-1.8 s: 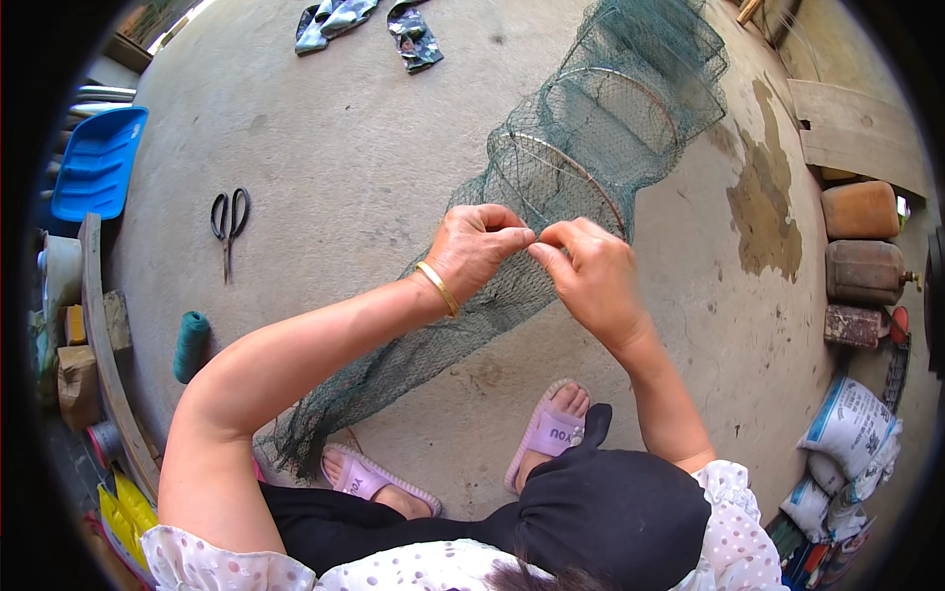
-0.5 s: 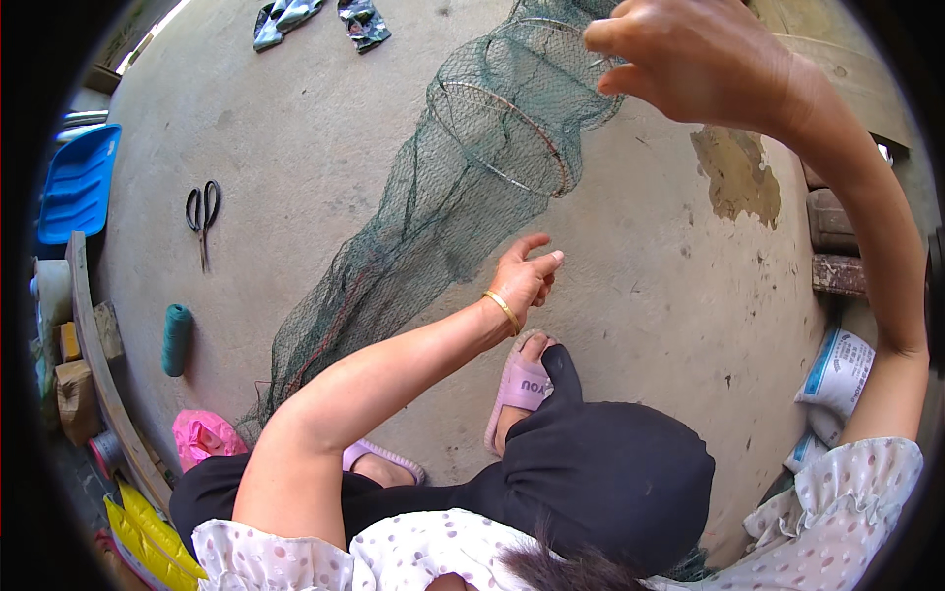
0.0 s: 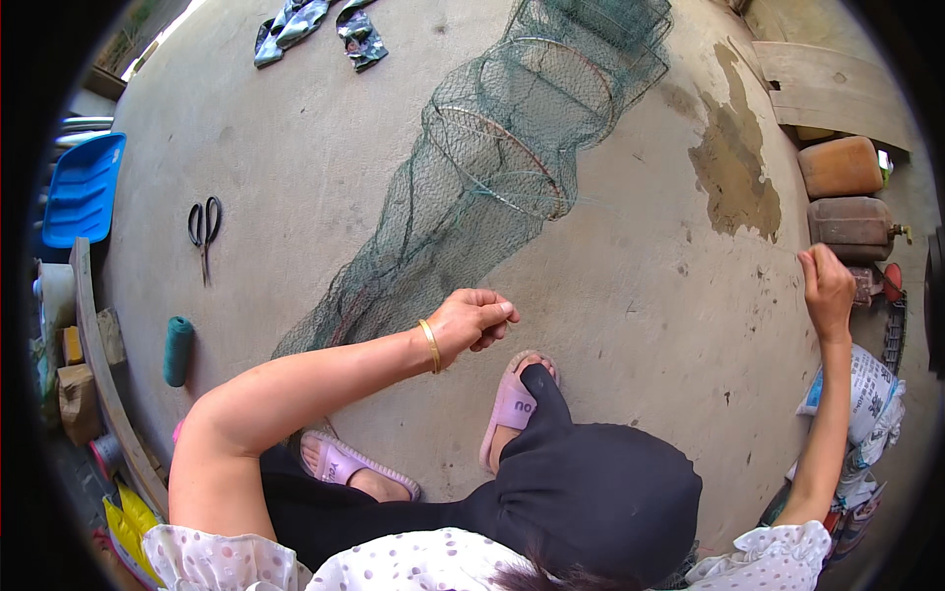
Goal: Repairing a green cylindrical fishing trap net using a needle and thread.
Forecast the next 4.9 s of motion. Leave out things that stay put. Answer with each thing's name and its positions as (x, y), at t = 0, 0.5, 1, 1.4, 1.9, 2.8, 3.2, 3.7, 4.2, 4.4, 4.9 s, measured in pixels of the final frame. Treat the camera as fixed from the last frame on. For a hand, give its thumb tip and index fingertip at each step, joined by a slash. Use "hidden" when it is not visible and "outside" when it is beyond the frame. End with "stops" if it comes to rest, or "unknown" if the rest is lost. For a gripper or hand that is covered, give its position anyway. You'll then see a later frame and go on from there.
metal sewing needle: hidden hidden hidden hidden hidden hidden (506, 373) (536, 243) (493, 197) (463, 186) (477, 196)
length of green thread: (635, 288) (560, 259) (471, 230) (485, 237) (523, 298) (522, 180) (472, 243) (473, 241) (450, 213) (446, 203) (443, 203)
left hand: (512, 304)/(513, 320) (468, 263)/(470, 283) (461, 253)/(464, 272) (453, 277)/(453, 293) (441, 255)/(447, 275) (460, 262)/(463, 274) (469, 209)/(480, 217) (452, 226)/(461, 233) (447, 219)/(445, 221) (436, 212)/(439, 205) (435, 204)/(434, 199)
right hand: (805, 252)/(815, 264) (704, 346)/(710, 343) (484, 184)/(487, 174) (526, 197)/(532, 199) (612, 319)/(615, 319) (572, 173)/(587, 187) (491, 370)/(504, 364) (491, 242)/(485, 236) (455, 197)/(455, 198) (452, 194)/(450, 191) (451, 204)/(452, 204)

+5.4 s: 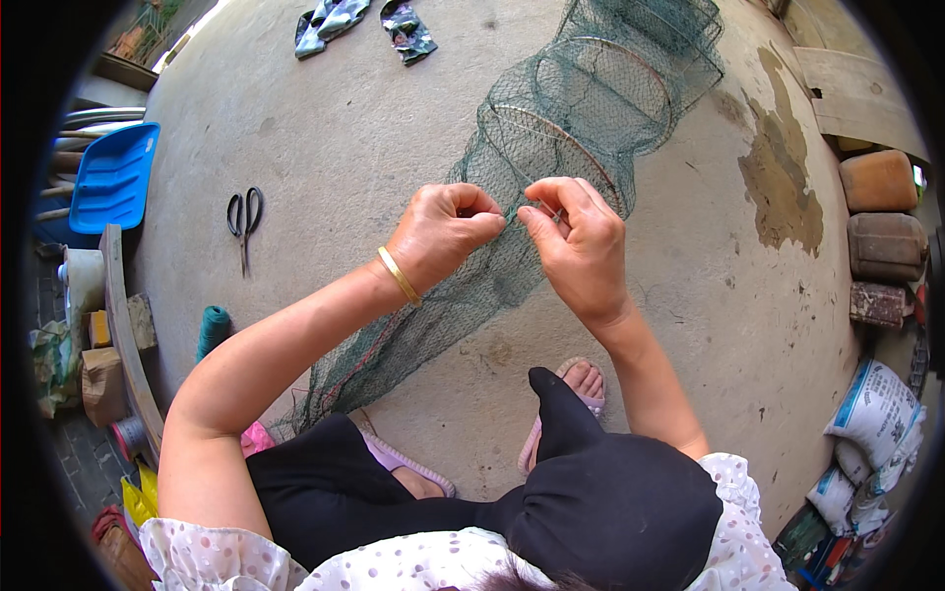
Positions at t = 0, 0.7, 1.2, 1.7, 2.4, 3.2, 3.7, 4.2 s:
metal sewing needle: (558, 216) (538, 272) (523, 314) hidden hidden hidden hidden hidden
length of green thread: (512, 211) (520, 234) (520, 260) (527, 250) (583, 292) hidden hidden hidden
left hand: (502, 222)/(495, 224) (515, 242)/(515, 235) (529, 228)/(527, 248) (527, 296)/(527, 303) (595, 417)/(596, 406) (242, 455)/(242, 455) (252, 435)/(247, 431) (213, 445)/(210, 428)
right hand: (530, 210)/(532, 204) (534, 237)/(532, 232) (506, 316)/(516, 316) (552, 268)/(546, 247) (542, 246)/(531, 236) (530, 286)/(513, 283) (578, 306)/(546, 291) (592, 205)/(570, 193)

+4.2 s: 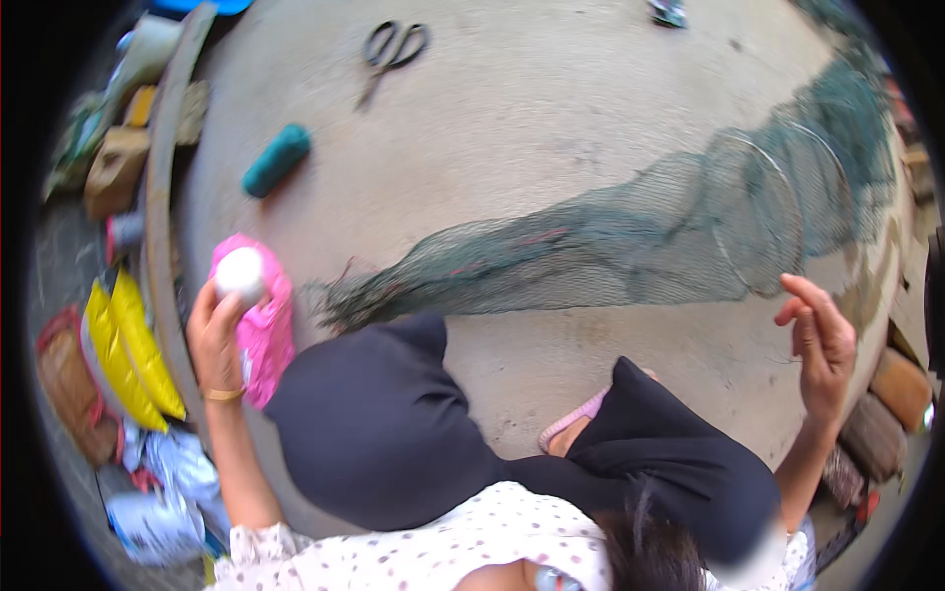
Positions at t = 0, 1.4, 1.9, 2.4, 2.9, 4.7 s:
green cylindrical fishing trap net: (687, 229) (644, 243) (647, 243) (666, 204) (654, 221) (692, 204)
white foam ball float: (239, 275) (278, 363) (393, 341) (353, 243) (485, 249) (683, 229)
metal sewing needle: hidden hidden hidden (306, 302) (266, 310) (472, 353)
left hand: (232, 297)/(234, 272) (247, 374)/(276, 330) (343, 342)/(368, 332) (345, 232)/(386, 230) (445, 177)/(463, 185) (677, 241)/(678, 224)
right hand: (799, 305)/(788, 281) (321, 341)/(332, 342) (292, 372)/(317, 369) (311, 315)/(339, 318) (265, 333)/(296, 327) (515, 339)/(517, 322)

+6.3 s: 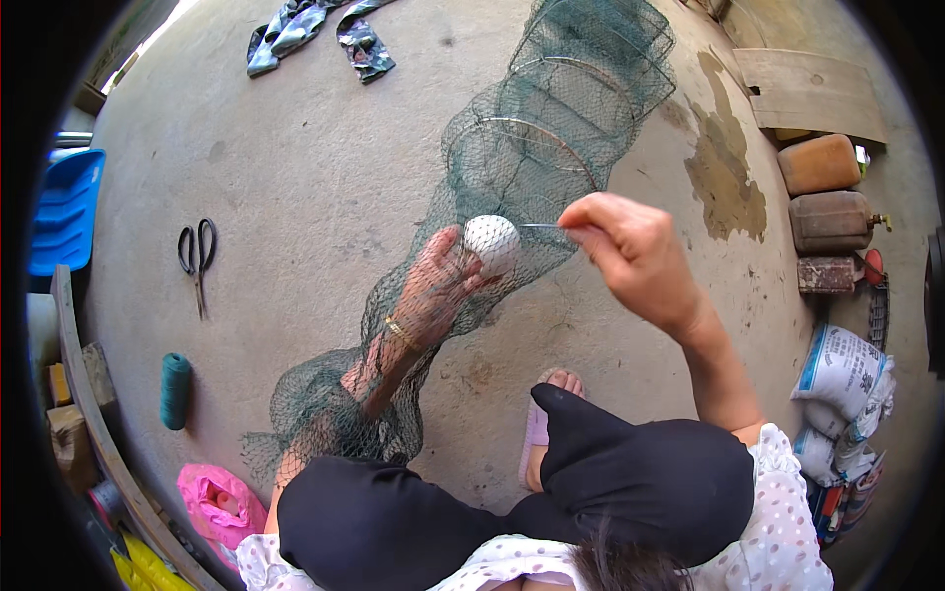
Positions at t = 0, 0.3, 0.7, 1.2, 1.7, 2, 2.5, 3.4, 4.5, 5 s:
green cylindrical fishing trap net: (502, 199) (506, 186) (506, 185) (504, 187) (501, 189) (499, 193) (503, 185) (503, 207) (497, 205) (496, 218)
white foam ball float: (490, 245) (491, 233) (487, 232) (486, 233) (493, 234) (500, 237) (515, 226) (513, 259) (493, 248) (500, 261)
metal sewing needle: (540, 226) (553, 172) (545, 179) (532, 195) (518, 213) hidden hidden hidden hidden hidden
left hand: (478, 255)/(474, 226) (488, 253)/(476, 214) (480, 253)/(471, 213) (473, 237)/(474, 213) (477, 240)/(483, 219) (486, 251)/(480, 225) (432, 250)/(494, 240) (402, 250)/(491, 252) (364, 298)/(486, 266) (494, 342)/(499, 317)
right hand: (573, 234)/(562, 225) (575, 163)/(573, 162) (565, 168)/(563, 168) (560, 175)/(559, 173) (536, 207)/(532, 206) (537, 211)/(532, 206) (552, 196)/(551, 202) (539, 234)/(535, 230) (530, 237)/(526, 231) (531, 243)/(528, 237)

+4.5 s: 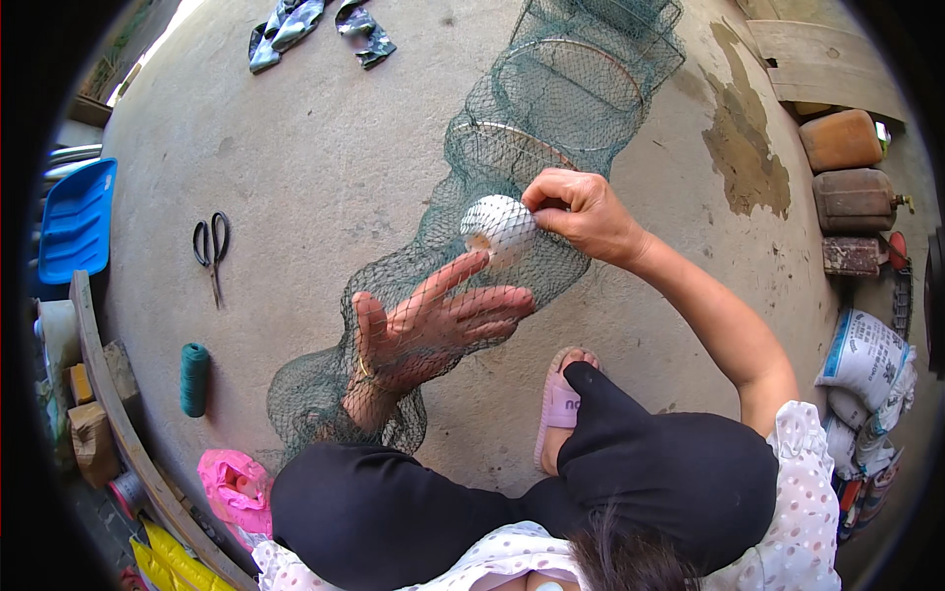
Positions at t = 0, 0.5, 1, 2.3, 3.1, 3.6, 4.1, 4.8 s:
green cylindrical fishing trap net: (496, 186) (497, 199) (495, 203) (509, 224) (515, 239) (522, 243) (518, 247) (513, 246)
white foam ball float: (498, 230) (505, 243) (505, 248) (518, 280) (531, 297) stops
metal sewing needle: hidden hidden hidden (541, 252) (548, 261) (559, 254) (547, 285) (529, 327)
left hand: (360, 285)/(486, 249) (495, 327)/(502, 301) (459, 312)/(471, 267) (484, 352)/(508, 300) (488, 360)/(516, 322) (499, 367)/(525, 315) (493, 356)/(510, 319) (517, 329)/(516, 300)
right hand: (535, 217)/(531, 211) (537, 224)/(533, 217) (537, 225)/(531, 222) (565, 240)/(562, 239) (573, 237)/(568, 242) (573, 233)/(572, 240) (557, 259)/(556, 255) (564, 268)/(544, 263)

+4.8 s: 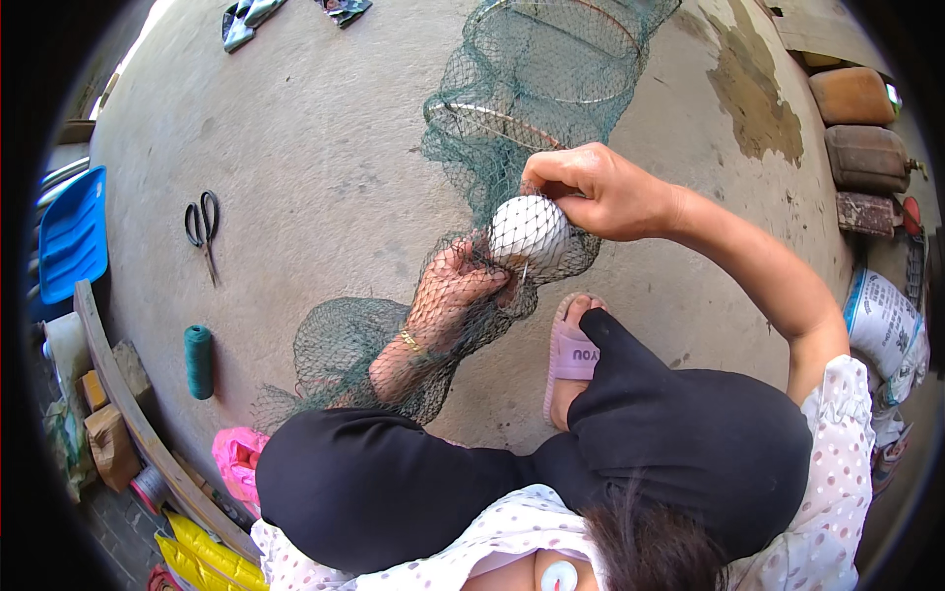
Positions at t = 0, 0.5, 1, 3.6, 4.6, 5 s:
green cylindrical fishing trap net: (502, 185) (488, 163) (475, 161) (493, 206) (474, 194) (473, 193)
white foam ball float: (529, 233) (501, 230) (495, 224) (491, 264) (471, 254) (475, 252)
metal sewing needle: (524, 272) (501, 271) (502, 263) hidden (516, 226) (501, 222)
left hand: (511, 274)/(511, 244) (514, 254)/(509, 214) (502, 273)/(476, 185) (468, 293)/(477, 273) (453, 271)/(453, 271) (457, 271)/(459, 269)
right hand: (559, 206)/(537, 201) (511, 293)/(464, 175) (500, 282)/(476, 177) unknown

